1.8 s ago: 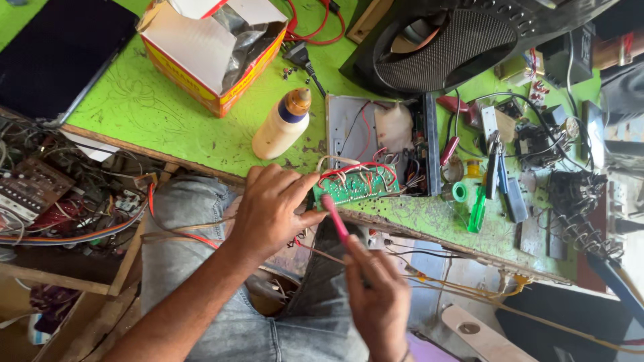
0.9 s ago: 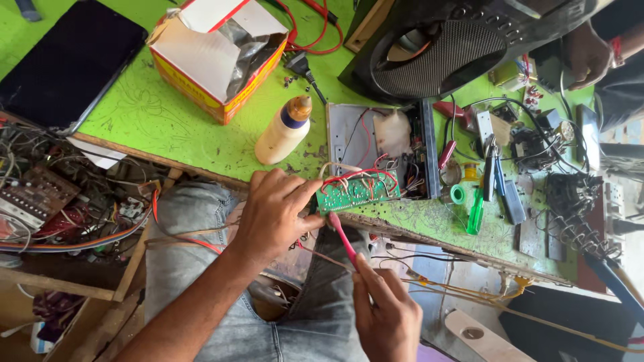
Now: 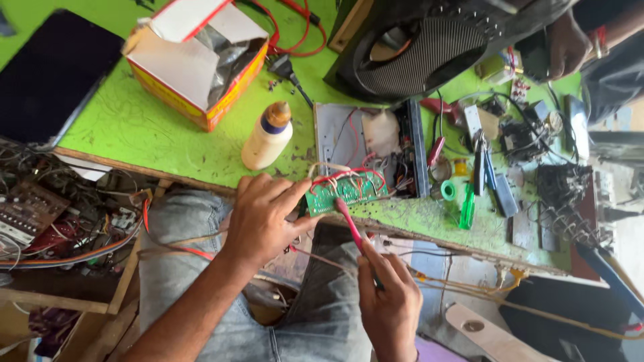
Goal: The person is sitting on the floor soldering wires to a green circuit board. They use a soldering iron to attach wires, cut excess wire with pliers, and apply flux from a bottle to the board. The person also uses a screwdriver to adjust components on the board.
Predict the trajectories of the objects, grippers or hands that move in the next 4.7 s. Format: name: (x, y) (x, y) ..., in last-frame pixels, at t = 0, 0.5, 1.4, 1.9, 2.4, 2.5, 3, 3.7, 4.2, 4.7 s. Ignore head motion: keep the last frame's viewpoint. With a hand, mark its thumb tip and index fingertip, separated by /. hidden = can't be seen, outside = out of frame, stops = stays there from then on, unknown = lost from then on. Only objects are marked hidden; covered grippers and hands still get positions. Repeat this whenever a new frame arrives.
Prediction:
pink and blue toothbrush: (359, 242) (364, 233) (378, 229) (375, 242) (343, 247) (343, 246) (344, 255) (352, 257) (349, 253) (497, 197)
left hand: (315, 220)/(311, 180) (314, 222)/(307, 180) (314, 219)/(308, 180) (312, 218)/(306, 180) (309, 219)/(306, 181) (309, 219)/(305, 180) (312, 219)/(306, 179) (318, 219)/(312, 180) (318, 221)/(312, 181) (288, 224)/(277, 200)
right hand: (359, 257)/(362, 238) (371, 255)/(376, 235) (381, 251)/(384, 231) (375, 263)/(382, 244) (348, 264)/(351, 243) (350, 264)/(352, 244) (362, 268)/(364, 248) (354, 271)/(355, 250) (352, 269)/(354, 248) (479, 216)/(498, 205)

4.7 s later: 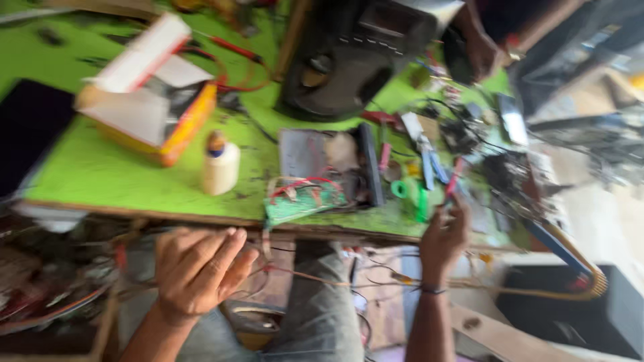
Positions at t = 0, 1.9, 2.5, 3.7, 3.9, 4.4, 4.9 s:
pink and blue toothbrush: (450, 189) (446, 172) (440, 174) (432, 163) (441, 172) stops
green circuit board: (305, 202) (305, 202) (305, 202) (308, 200) (307, 203) (275, 225) (276, 213)
open metal chassis with black front panel: (330, 165) (330, 165) (330, 165) (330, 165) (330, 165) (287, 188) (285, 170)
right hand: (439, 210)/(453, 196) (435, 211)/(437, 206) (435, 207)/(435, 202) (434, 187)/(435, 182) (395, 200)/(404, 187) (333, 203)/(340, 185) (380, 198)/(395, 180)

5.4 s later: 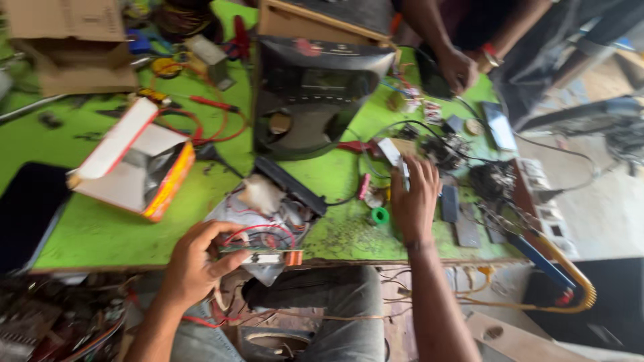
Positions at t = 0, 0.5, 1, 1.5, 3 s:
green circuit board: (262, 256) (261, 258) (265, 255) (270, 245) (264, 254)
small white metal plate with holes: (389, 152) (389, 152) (389, 152) (394, 138) (251, 258)
paintbrush with red handle: (372, 148) (405, 121) (371, 141) (380, 140) (380, 140)
left hand: (248, 255)/(239, 228) (251, 257)/(242, 231) (252, 250)/(242, 227) (261, 234)/(240, 223) (253, 254)/(252, 245)
right hand: (392, 177)/(401, 158) (409, 125)/(403, 115) (375, 148)/(382, 138) (413, 137)/(416, 142) (283, 271)/(285, 251)

